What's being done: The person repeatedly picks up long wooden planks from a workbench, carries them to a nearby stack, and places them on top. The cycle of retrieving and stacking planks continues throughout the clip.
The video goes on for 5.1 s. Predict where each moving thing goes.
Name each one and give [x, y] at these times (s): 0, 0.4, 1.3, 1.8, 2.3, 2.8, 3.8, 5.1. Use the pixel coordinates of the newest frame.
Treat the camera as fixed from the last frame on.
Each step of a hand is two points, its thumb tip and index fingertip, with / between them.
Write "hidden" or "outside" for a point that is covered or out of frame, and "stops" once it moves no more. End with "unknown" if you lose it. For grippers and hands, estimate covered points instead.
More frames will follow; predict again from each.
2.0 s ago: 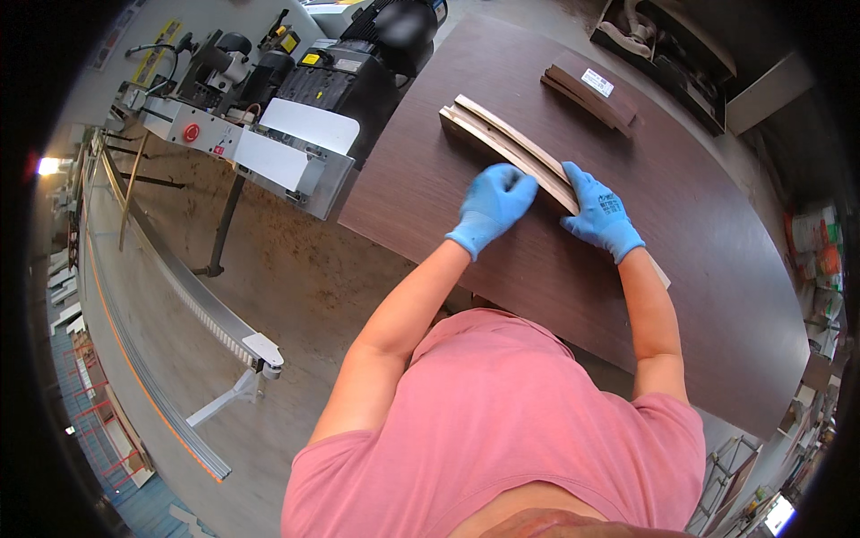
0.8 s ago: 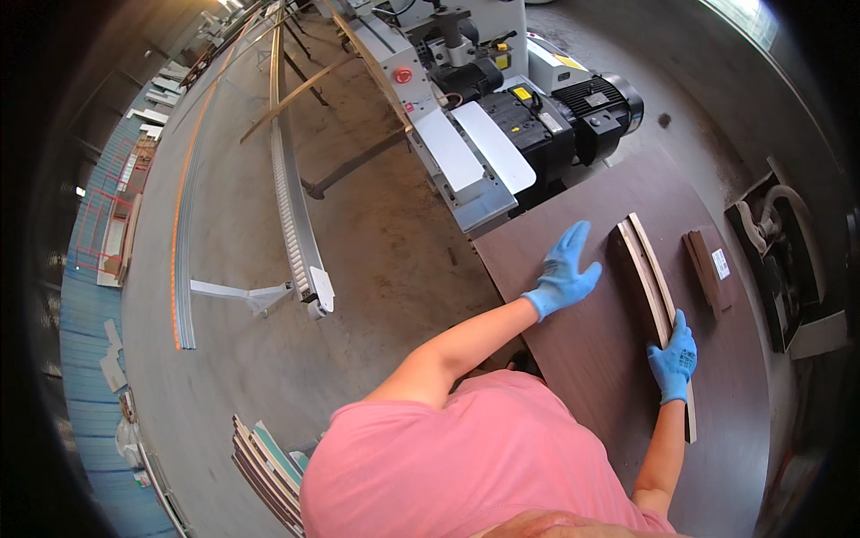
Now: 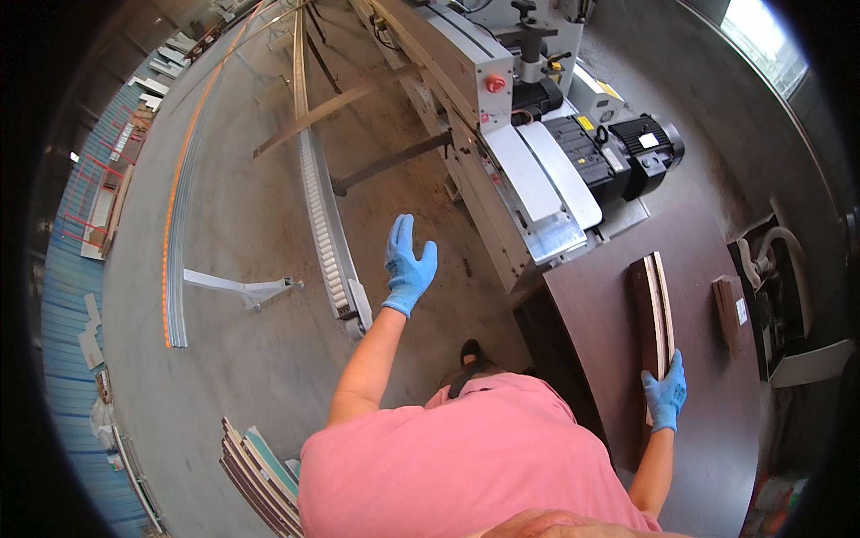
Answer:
bundle of short brown planks: [658, 350] [640, 349] [642, 351] [635, 357] [582, 375] [336, 484] [275, 486] [274, 484]
medium brown plank: [329, 106] [329, 106] [348, 172] [358, 247] [308, 481] outside [267, 508] [270, 498]
left hand: [430, 244]/[409, 216] [382, 185]/[363, 159] [368, 176]/[368, 156] [377, 223]/[376, 211] [345, 403]/[334, 389] outside [294, 498]/[287, 501] [299, 498]/[287, 498]
right hand: [648, 375]/[680, 349] [632, 378]/[666, 353] [638, 382]/[671, 359] [635, 362]/[667, 338] [590, 377]/[607, 335] [347, 483]/[333, 461] [287, 484]/[286, 470] [280, 478]/[284, 473]

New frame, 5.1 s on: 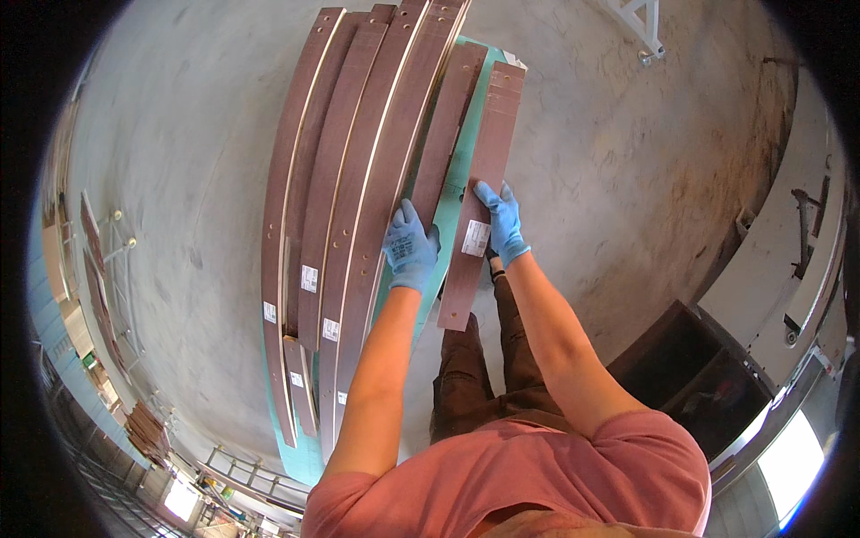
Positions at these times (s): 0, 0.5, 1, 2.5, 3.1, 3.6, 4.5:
bundle of short brown planks: [484, 192] [469, 178] [460, 177] [453, 167] stops
medium brown plank: [425, 199] [427, 192] [426, 189] [494, 152] stops
left hand: [434, 228]/[402, 200] [432, 224]/[400, 194] [429, 216]/[399, 197] [645, 199]/[619, 164] [693, 168]/[667, 128] [722, 167]/[701, 129] [776, 114]/[778, 106]
right hand: [480, 183]/[479, 174] [459, 171]/[472, 163] [445, 181]/[472, 178] [770, 260]/[762, 248] [829, 195]/[831, 191] [822, 173]/[835, 164] [801, 237]/[813, 226]

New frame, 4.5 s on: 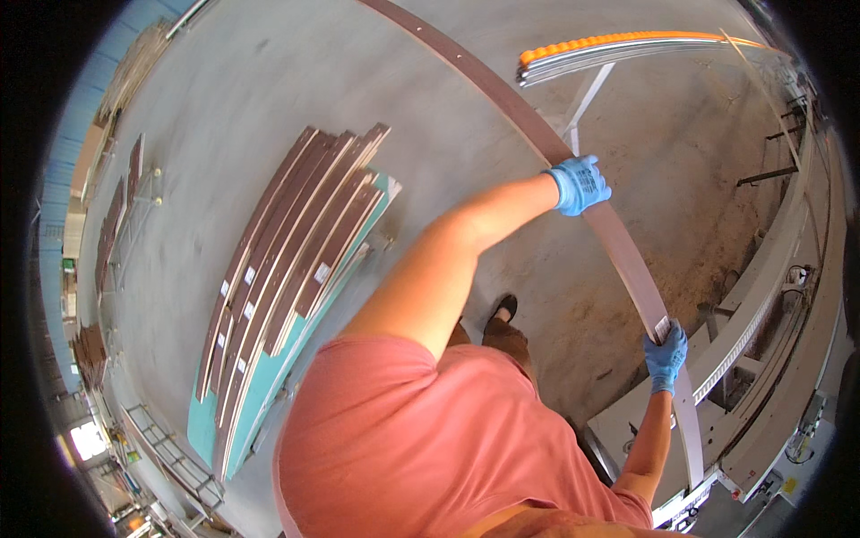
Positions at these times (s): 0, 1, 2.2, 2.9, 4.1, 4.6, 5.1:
long brown plank: [598, 215] [227, 356] [227, 330] [214, 346] [268, 296] stops
long brown plank: [766, 94] [766, 94] [766, 94] [766, 94] [766, 94] [717, 231] [678, 230]
left hand: [577, 204]/[593, 196] [262, 364]/[243, 334] [261, 380]/[248, 370] [262, 384]/[250, 375] [298, 325]/[296, 329] [375, 336]/[370, 336] [414, 328]/[405, 322]
right hand: [651, 334]/[670, 321] [336, 330]/[319, 304] [280, 328]/[268, 312] [280, 324]/[268, 312] [429, 313]/[442, 301] [703, 283]/[728, 279] [699, 303]/[710, 294]

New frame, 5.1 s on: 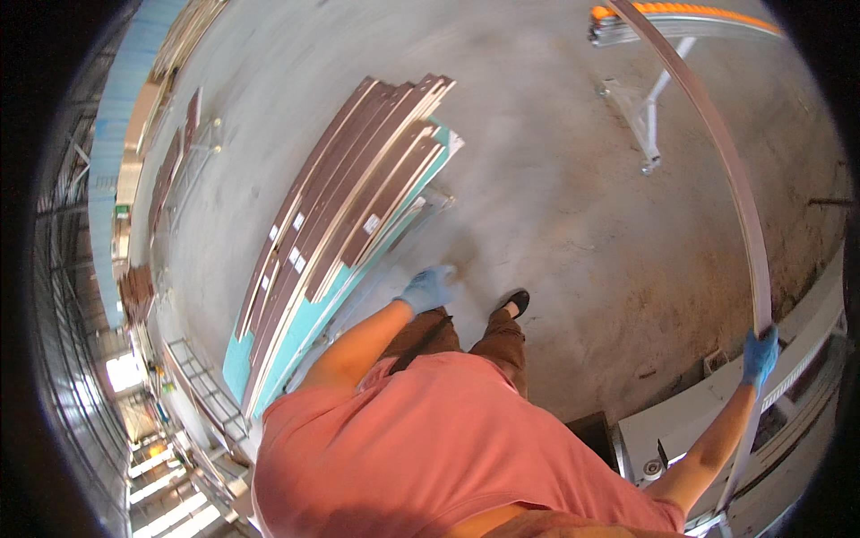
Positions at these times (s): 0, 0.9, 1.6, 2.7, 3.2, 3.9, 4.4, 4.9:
long brown plank: [755, 242] [317, 261] [308, 257] [325, 254] [336, 239] [323, 243] stops
left hand: [460, 289]/[452, 280] [368, 293]/[365, 269] [309, 290]/[295, 274] [314, 286]/[302, 273] [316, 284]/[307, 282] [397, 263]/[386, 241] [420, 251]/[414, 242] [461, 277]/[452, 271]
right hand: [757, 331]/[770, 324] [416, 322]/[429, 286] [335, 246]/[329, 226] [340, 229]/[335, 217] [336, 231]/[334, 220] [537, 310]/[553, 301] [618, 303]/[636, 297] [767, 253]/[788, 248]

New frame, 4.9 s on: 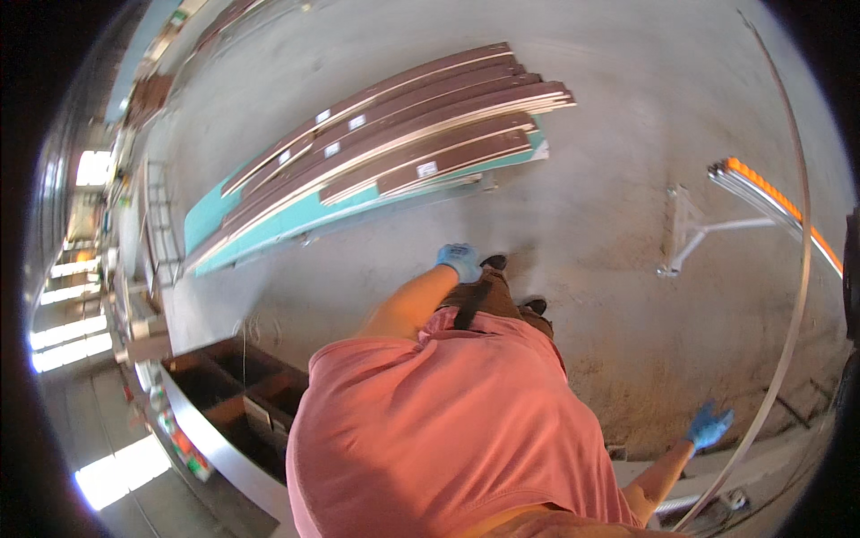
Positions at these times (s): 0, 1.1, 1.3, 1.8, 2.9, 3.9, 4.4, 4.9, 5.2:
long brown plank: [802, 296] [740, 341] [737, 294] [611, 269] [311, 210] [307, 193] [302, 202] stops
left hand: [479, 269]/[472, 258] [514, 267]/[499, 256] [593, 258]/[585, 231] [614, 191]/[613, 197] [266, 209]/[280, 206] [269, 218]/[277, 220] [269, 216]/[278, 219] [268, 214]/[275, 219] [262, 208]/[272, 217]
right hand: [715, 401]/[732, 409] [710, 386]/[727, 384] [694, 394]/[712, 392] [581, 389]/[617, 385] [369, 224]/[368, 199] [343, 185]/[340, 161] [338, 188]/[335, 170] [335, 187]/[330, 171] [329, 182]/[325, 166]

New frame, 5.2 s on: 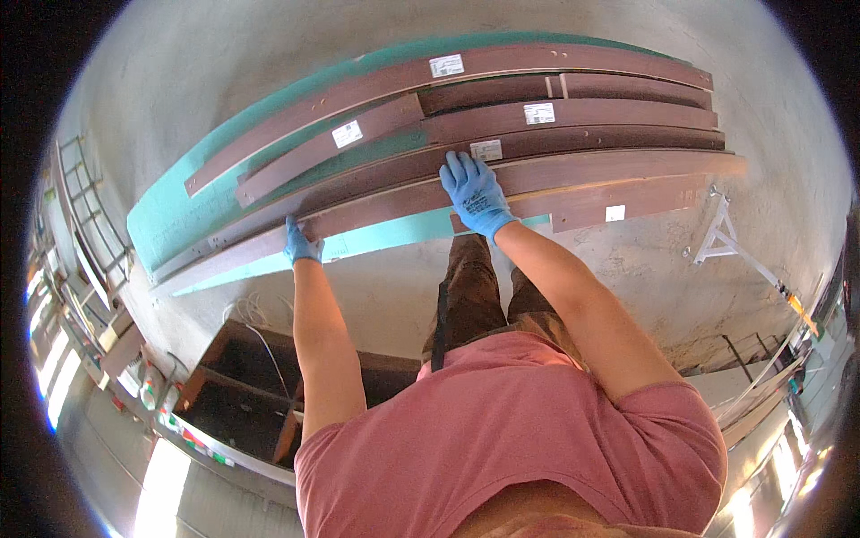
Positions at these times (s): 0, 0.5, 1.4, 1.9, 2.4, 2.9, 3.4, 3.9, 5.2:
long brown plank: [383, 206] [474, 174] [474, 174] [474, 174] [474, 174] [474, 174] [474, 174] hidden hidden
long brown plank: hidden [737, 398] [737, 398] [722, 383] [700, 350] [623, 339] [546, 241] [530, 183] [624, 173]
left hand: [287, 215]/[302, 220] [404, 200]/[351, 191] [597, 278]/[589, 252] [635, 316]/[634, 288] [685, 385]/[712, 380] [603, 348]/[627, 315] [455, 250]/[443, 209] [431, 211]/[416, 178] [542, 267]/[570, 232]
right hand: [455, 193]/[445, 165] [554, 252]/[568, 229] [684, 412]/[693, 422] [688, 410]/[691, 412] [665, 396]/[671, 399] [621, 369]/[646, 356] [582, 257]/[602, 230] [555, 189]/[567, 159] [572, 338]/[574, 332]

